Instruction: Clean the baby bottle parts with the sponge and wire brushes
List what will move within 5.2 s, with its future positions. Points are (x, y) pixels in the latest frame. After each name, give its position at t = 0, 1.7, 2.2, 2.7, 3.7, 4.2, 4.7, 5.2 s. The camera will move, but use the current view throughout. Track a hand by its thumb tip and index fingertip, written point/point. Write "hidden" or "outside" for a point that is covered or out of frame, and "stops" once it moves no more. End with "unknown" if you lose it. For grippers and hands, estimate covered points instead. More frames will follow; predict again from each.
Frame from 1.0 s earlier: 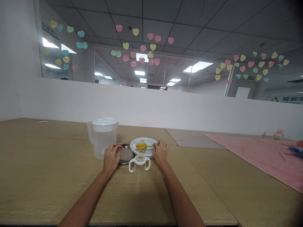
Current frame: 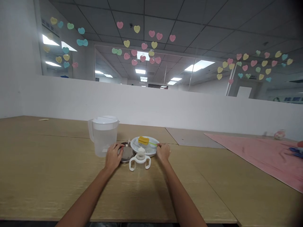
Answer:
yellow sponge brush with green handle: (146, 141) (149, 140) (149, 137) (149, 137) (149, 131) (152, 130) (145, 137) (146, 136)
clear nipple with weighted straw: hidden hidden (138, 139) (139, 135) (140, 128) (141, 126) (144, 122) (143, 124)
left hand: (122, 148)/(124, 147) (141, 144)/(141, 141) (139, 143)/(137, 142) (140, 143)/(139, 139) (140, 130)/(142, 130) (139, 127)/(141, 130) (143, 125)/(143, 125) (143, 125)/(144, 126)

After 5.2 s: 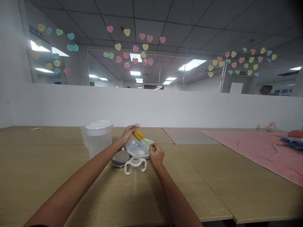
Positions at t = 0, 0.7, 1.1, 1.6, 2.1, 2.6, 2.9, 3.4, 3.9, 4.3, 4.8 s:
yellow sponge brush with green handle: (141, 137) (144, 137) (145, 139) (146, 138) (146, 138) (146, 138) (148, 137) (145, 137) (143, 141) (142, 143) (143, 140)
clear nipple with weighted straw: (138, 125) (124, 136) (123, 150) hidden hidden hidden hidden hidden hidden hidden hidden
clear plastic bottle cap: hidden (142, 146) (142, 146) (142, 146) (142, 146) (142, 146) (139, 140) (135, 133) (139, 139) (139, 142) (139, 138)
left hand: (137, 127)/(139, 128) (124, 137)/(124, 137) (122, 149)/(121, 151) (137, 141)/(137, 141) (143, 146)/(141, 146) (140, 150)/(143, 143) (137, 144)/(140, 135) (137, 132)/(134, 126) (137, 142)/(140, 142) (137, 146)/(139, 142) (138, 138)/(139, 136)

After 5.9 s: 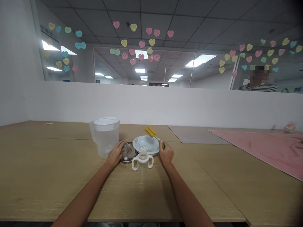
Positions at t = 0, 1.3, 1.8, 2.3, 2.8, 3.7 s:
yellow sponge brush with green handle: (152, 134) (156, 132) (150, 134) (143, 141) (143, 139) (146, 136)
small clear silicone nipple: hidden hidden (138, 131) (132, 142) (131, 139) (128, 146)
left hand: (122, 150)/(127, 142) (154, 142)/(153, 140) (139, 134)/(138, 132) (133, 143)/(133, 139) (131, 142)/(131, 138) (130, 143)/(128, 147)
right hand: (160, 141)/(161, 147) (163, 140)/(162, 145) (159, 142)/(160, 146) (154, 146)/(156, 148) (154, 144)/(156, 147) (157, 143)/(158, 145)

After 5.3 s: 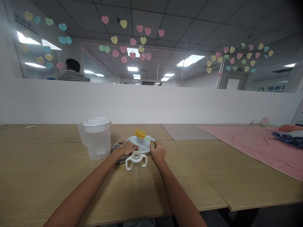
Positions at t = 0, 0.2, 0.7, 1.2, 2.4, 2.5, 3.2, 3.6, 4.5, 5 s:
yellow sponge brush with green handle: (143, 136) (142, 137) (139, 140) (136, 147) (141, 141) stops
white bottle collar ring: (137, 149) (135, 149) (128, 142) (126, 140) (131, 140) (127, 139) (121, 145) (122, 147) (125, 149) (127, 153)
left hand: (139, 147)/(135, 151) (138, 148)/(134, 152) (127, 144)/(129, 144) (125, 144)/(126, 143) (128, 147)/(130, 144) (125, 145)/(126, 143) (123, 145)/(122, 145) (124, 145)/(125, 145) (123, 147)/(124, 148) (126, 152)/(126, 152)

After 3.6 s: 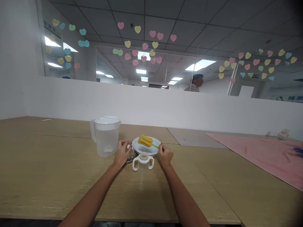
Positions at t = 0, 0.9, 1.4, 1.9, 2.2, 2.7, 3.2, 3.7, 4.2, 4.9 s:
yellow sponge brush with green handle: (148, 142) (147, 143) (147, 143) (147, 144) (147, 142) (150, 138) (163, 129) (142, 138) (143, 142) (139, 143)
clear baby bottle with white handles: (143, 161) (143, 161) (143, 161) (148, 163) (155, 165) (154, 165) (134, 144) (125, 141) (127, 143) (131, 145)
white bottle collar ring: (129, 147) (131, 149) (133, 153) stops
left hand: (130, 145)/(131, 145) (129, 147)/(130, 148) (132, 152)/(132, 152) (150, 162)/(149, 153) (156, 174)/(152, 154) (158, 178)/(159, 163) (140, 148)/(129, 138) (130, 143)/(127, 135) (127, 145)/(133, 138) (130, 148)/(138, 140)
right hand: (162, 144)/(160, 150) (161, 144)/(160, 150) (161, 144)/(159, 151) (161, 144)/(159, 150) (161, 144)/(159, 150) (163, 143)/(160, 148) (167, 144)/(165, 140) (159, 145)/(153, 141) (161, 143)/(155, 140) (156, 144)/(149, 141)

